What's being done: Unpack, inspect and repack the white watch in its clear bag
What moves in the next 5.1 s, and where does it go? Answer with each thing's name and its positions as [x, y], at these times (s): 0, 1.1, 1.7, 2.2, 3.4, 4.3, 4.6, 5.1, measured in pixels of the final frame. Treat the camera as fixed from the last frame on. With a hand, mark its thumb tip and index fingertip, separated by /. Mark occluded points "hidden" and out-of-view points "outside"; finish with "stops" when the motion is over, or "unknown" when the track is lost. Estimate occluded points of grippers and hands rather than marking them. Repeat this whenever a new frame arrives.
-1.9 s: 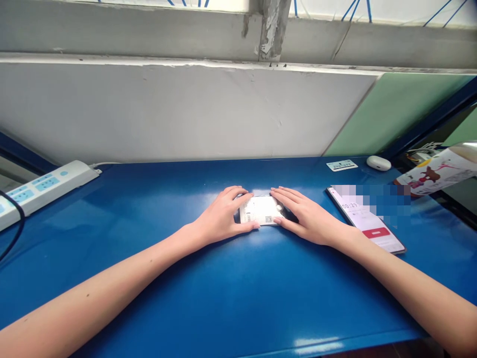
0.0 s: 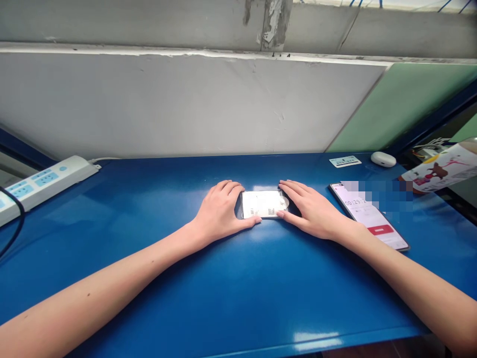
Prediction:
left hand: [260, 220]/[247, 195] [259, 222]/[256, 193] [260, 221]/[255, 193] [259, 219]/[255, 193] [259, 219]/[254, 194] [255, 217]/[255, 194] [249, 217]/[251, 195] [257, 218]/[254, 194]
right hand: [279, 213]/[277, 186] [280, 208]/[269, 194] [283, 205]/[268, 191] [283, 202]/[266, 192] [281, 201]/[264, 195] [283, 200]/[267, 195] [285, 201]/[274, 194] [280, 208]/[271, 206]

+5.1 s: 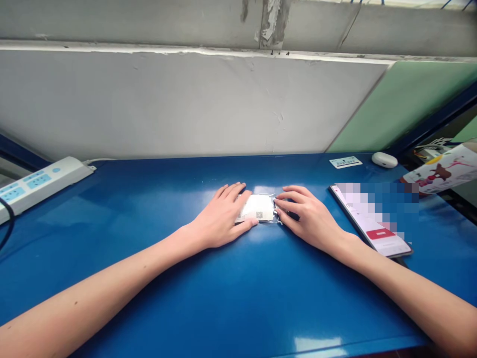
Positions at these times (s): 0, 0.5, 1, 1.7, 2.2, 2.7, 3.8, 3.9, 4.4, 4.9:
white wristwatch: hidden hidden hidden hidden hidden hidden [282, 204] [280, 204] [285, 195] [308, 170]
right hand: [279, 211]/[270, 208] [276, 217]/[269, 207] [277, 214]/[271, 209] [275, 216]/[269, 207] [279, 211]/[272, 205] [283, 214]/[276, 201] [282, 214]/[279, 201] [280, 216]/[274, 202] [287, 200]/[278, 191] [316, 176]/[307, 163]

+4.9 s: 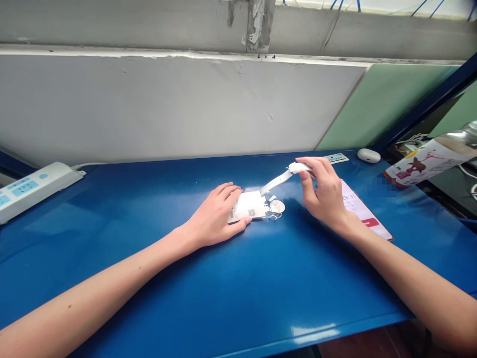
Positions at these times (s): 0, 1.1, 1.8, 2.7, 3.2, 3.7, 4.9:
clear plastic bag with white card and round tag: [250, 206] [239, 201] stops
white wristwatch: [296, 168] [289, 195] [261, 168] [252, 171] [253, 170] [256, 167] [253, 173]
left hand: [249, 220]/[246, 195] [258, 219]/[261, 198] [271, 205]/[279, 220] [263, 203]/[275, 220] [260, 204]/[273, 220] [259, 204]/[274, 219] [264, 211]/[278, 221]
right hand: [303, 173]/[294, 161] [278, 204]/[282, 189] [251, 160]/[246, 186] [253, 162]/[230, 175] [257, 157]/[231, 173] [261, 155]/[237, 165] [246, 170]/[231, 174]

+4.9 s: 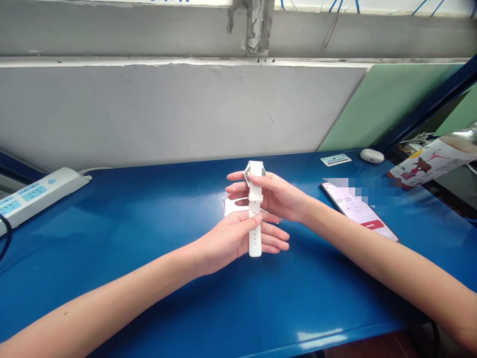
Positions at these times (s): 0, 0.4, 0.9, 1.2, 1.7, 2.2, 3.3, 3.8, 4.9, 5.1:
clear plastic bag with white card and round tag: [240, 206] [240, 206] [240, 206] [240, 206] [240, 206] [240, 206] [240, 206] [240, 206] [252, 208] [252, 206]
white wristwatch: [255, 176] [255, 177] [263, 171] [259, 176] [255, 181] [256, 185] [255, 177] [252, 188] [274, 198] [273, 200]
left hand: [266, 214]/[280, 223] [270, 215]/[281, 225] [281, 233]/[278, 207] [260, 202]/[265, 193] [268, 207]/[270, 210] [274, 210]/[273, 220] [255, 195]/[261, 200] [239, 199]/[250, 188] [251, 219]/[255, 198] [251, 220]/[256, 199]
right hand: [248, 174]/[233, 177] [248, 177]/[233, 174] [265, 156]/[249, 156] [257, 160]/[248, 167] [251, 165]/[238, 173] [254, 165]/[235, 172] [261, 157]/[248, 160] [258, 175]/[254, 180] [285, 191]/[284, 196] [280, 197]/[276, 192]

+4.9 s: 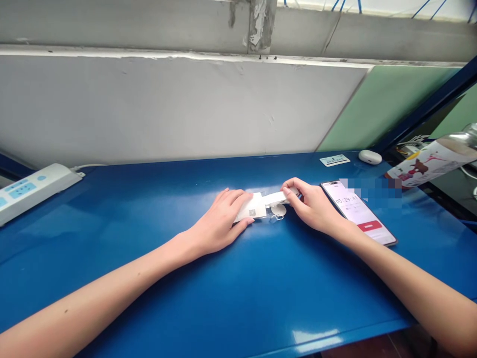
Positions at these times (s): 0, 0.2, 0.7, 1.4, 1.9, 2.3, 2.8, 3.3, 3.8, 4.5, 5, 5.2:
white wristwatch: [274, 198] [273, 200] [271, 202] [270, 201] [269, 203] [267, 203] [266, 202] hidden hidden hidden hidden hidden
right hand: [285, 191]/[284, 195] [279, 196]/[276, 192] [279, 196]/[275, 196] [280, 202]/[275, 196] [280, 209]/[274, 204] [275, 213]/[272, 204] [274, 207]/[268, 197] [273, 220]/[263, 184] [284, 197]/[277, 186] [278, 201]/[268, 197] [273, 218]/[263, 205] [272, 222]/[260, 204]

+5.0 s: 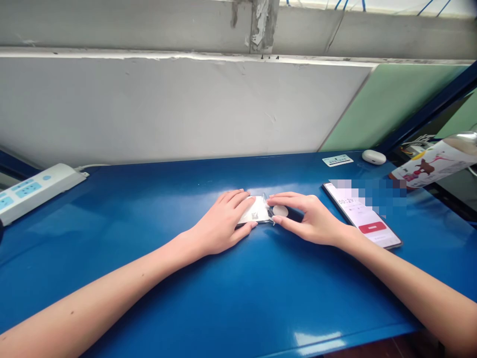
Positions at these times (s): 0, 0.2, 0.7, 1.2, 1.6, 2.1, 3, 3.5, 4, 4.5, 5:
clear plastic bag with white card and round tag: [254, 209] [254, 209] [254, 210] [255, 209] [255, 209] [254, 209] [255, 207] [261, 211] [269, 212] [267, 218] [265, 215]
white wristwatch: hidden hidden hidden hidden hidden hidden hidden hidden [275, 203] [268, 208] [265, 208]
left hand: [255, 224]/[258, 201] [255, 223]/[258, 201] [254, 223]/[257, 201] [254, 222]/[258, 201] [254, 223]/[257, 201] [254, 223]/[258, 201] [254, 221]/[259, 200] [250, 222]/[262, 204] [254, 228]/[253, 184] [258, 234]/[259, 197] [258, 233]/[253, 196]
right hand: [275, 219]/[265, 205] [274, 223]/[262, 204] [273, 220]/[260, 206] [273, 219]/[259, 206] [271, 219]/[262, 205] [270, 220]/[260, 205] [268, 210]/[257, 205] [277, 209]/[268, 203] [281, 191]/[277, 197] [278, 199]/[269, 194] [273, 231]/[264, 191]

